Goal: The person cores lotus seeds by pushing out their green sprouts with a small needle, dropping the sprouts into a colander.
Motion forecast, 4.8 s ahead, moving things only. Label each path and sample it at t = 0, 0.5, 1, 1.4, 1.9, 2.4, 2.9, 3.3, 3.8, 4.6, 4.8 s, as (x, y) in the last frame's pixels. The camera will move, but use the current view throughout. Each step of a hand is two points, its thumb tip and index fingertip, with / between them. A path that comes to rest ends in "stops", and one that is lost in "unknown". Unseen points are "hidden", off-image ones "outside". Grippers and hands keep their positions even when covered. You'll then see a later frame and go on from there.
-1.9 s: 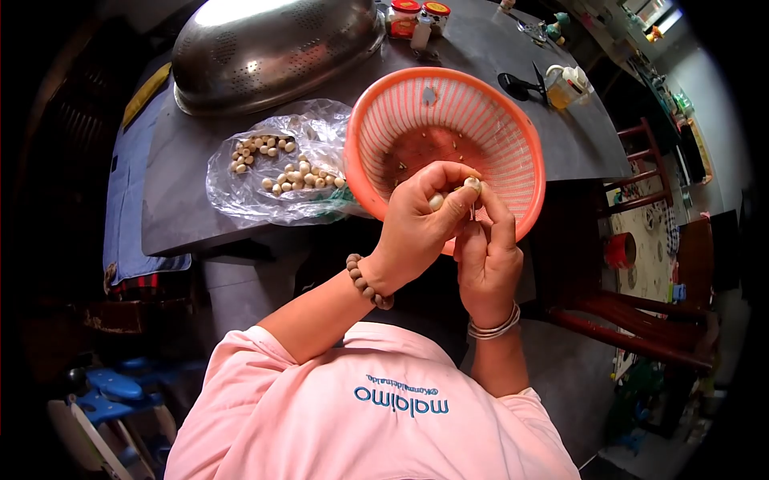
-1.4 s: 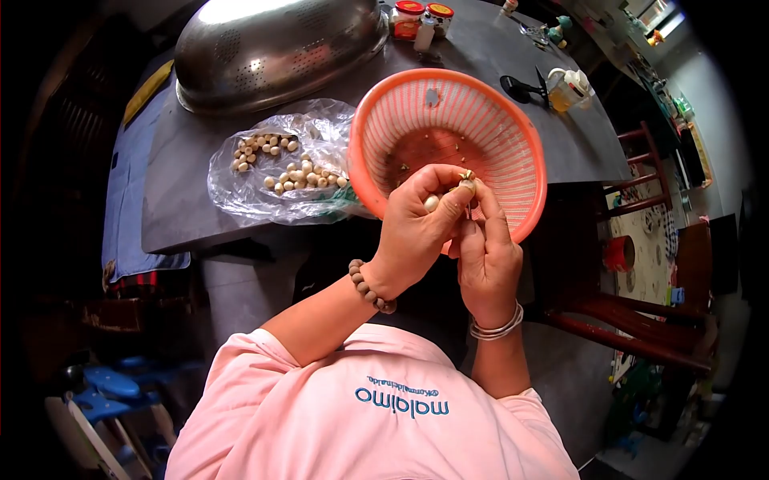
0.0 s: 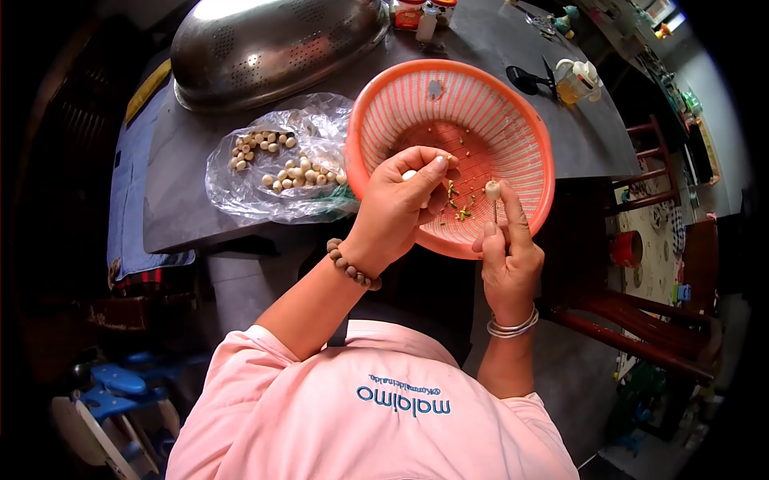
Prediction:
small coring needle: (495, 212) (505, 208) (504, 203) (479, 210) (441, 214) (430, 230) (440, 227) (439, 223) (467, 219) (505, 195) (503, 194)
cream lotus seed: (493, 190) (507, 187) (506, 179) (476, 188) (435, 192) hidden hidden hidden hidden hidden hidden
cream lotus seed: hidden hidden hidden hidden hidden hidden hidden (287, 189) (388, 177) (452, 160) (452, 154)
small handful of lotus seeds: hidden hidden hidden hidden hidden hidden hidden (282, 206) (371, 202) (434, 184) (433, 185)
left hand: (440, 159)/(452, 167) (464, 177)/(452, 177) (362, 153)/(360, 143) (464, 193)/(470, 174) (434, 196)/(434, 181) (289, 168)/(293, 156) (299, 165)/(302, 151) (264, 159)/(285, 163) (378, 169)/(392, 146) (447, 147)/(459, 142) (447, 152)/(460, 136)
right hand: (493, 229)/(504, 185) (498, 227)/(510, 183) (499, 222)/(510, 179) (474, 230)/(486, 188) (442, 231)/(446, 187) (435, 254)/(429, 215) (443, 246)/(440, 209) (439, 245)/(438, 207) (460, 247)/(469, 202) (500, 220)/(507, 180) (499, 219)/(507, 179)

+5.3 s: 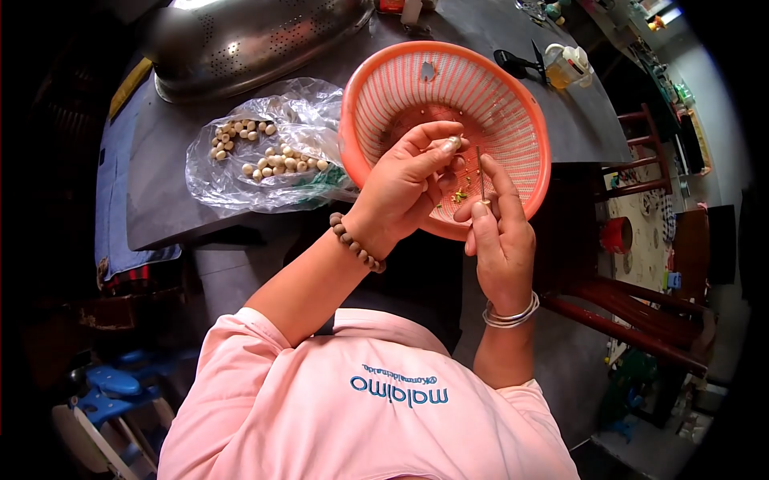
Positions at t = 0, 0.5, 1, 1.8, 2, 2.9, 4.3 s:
small coring needle: (482, 180) (472, 181) (470, 184) (463, 183) (464, 184) stops
cream lotus seed: (454, 143) (465, 151) (464, 152) (456, 151) (457, 150) (459, 161) (460, 154)
left hand: (446, 141)/(455, 128) (454, 153)/(466, 140) (451, 150)/(467, 137) (442, 140)/(458, 130) (446, 142)/(458, 133) (451, 161)/(460, 149) (456, 155)/(465, 145)
right hand: (483, 206)/(488, 162) (479, 204)/(476, 158) (477, 208)/(473, 161) (469, 210)/(467, 162) (473, 211)/(467, 162) (470, 224)/(464, 177) (465, 217)/(465, 164)

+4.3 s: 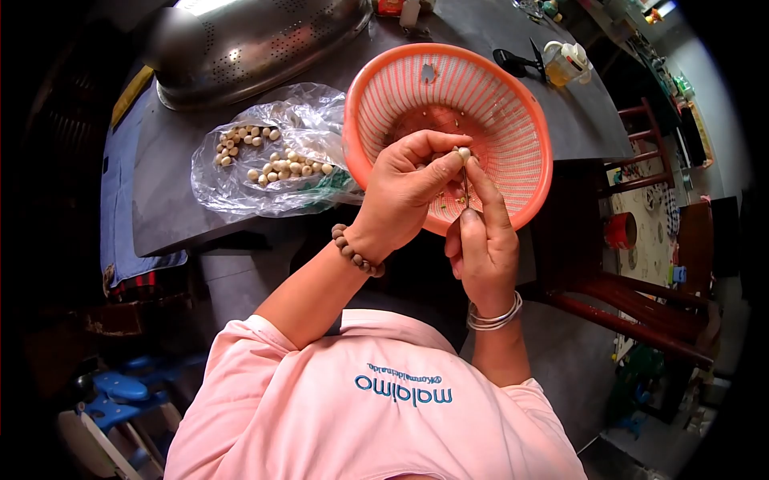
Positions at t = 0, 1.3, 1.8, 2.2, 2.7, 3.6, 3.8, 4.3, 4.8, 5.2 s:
small coring needle: (466, 190) (463, 186) (464, 184) (464, 191) (464, 189) (459, 182) (460, 184) (465, 184) (475, 187) (495, 183)
cream lotus seed: (463, 155) (460, 149) (458, 153) (462, 161) (462, 165) (453, 160) (454, 159) (461, 164) (465, 167) (487, 163)
left hand: (458, 156)/(467, 146) (453, 149)/(461, 139) (449, 153)/(464, 141) (452, 160)/(469, 147) (452, 166)/(464, 150) (447, 159)/(453, 149) (445, 157)/(454, 147) (452, 160)/(460, 152) (465, 146)/(470, 145) (445, 124)/(447, 117)
right hand: (469, 216)/(467, 164) (466, 207)/(463, 159) (469, 206)/(471, 157) (468, 215)/(469, 167) (464, 211)/(468, 171) (465, 203)/(462, 165) (463, 208)/(461, 166) (468, 196)/(469, 167) (477, 200)/(476, 170) (496, 194)/(495, 163)

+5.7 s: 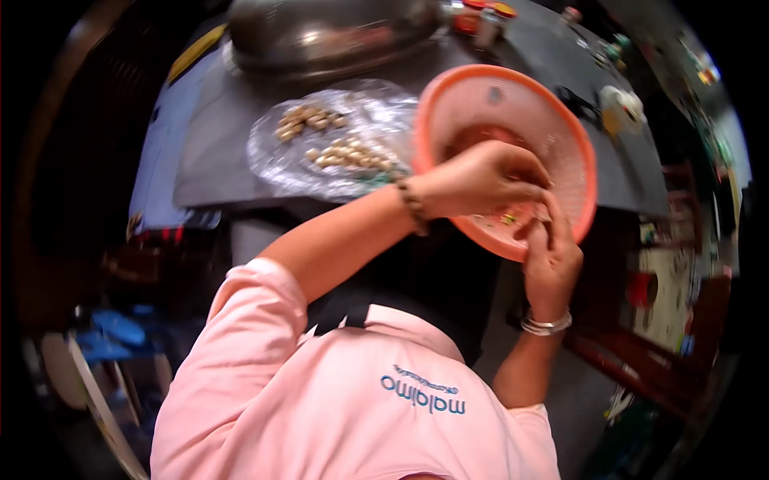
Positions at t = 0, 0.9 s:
small coring needle: (554, 223) (568, 243)
left hand: (534, 201)/(541, 189) (329, 143)/(334, 136)
right hand: (538, 225)/(543, 192) (564, 265)/(571, 228)

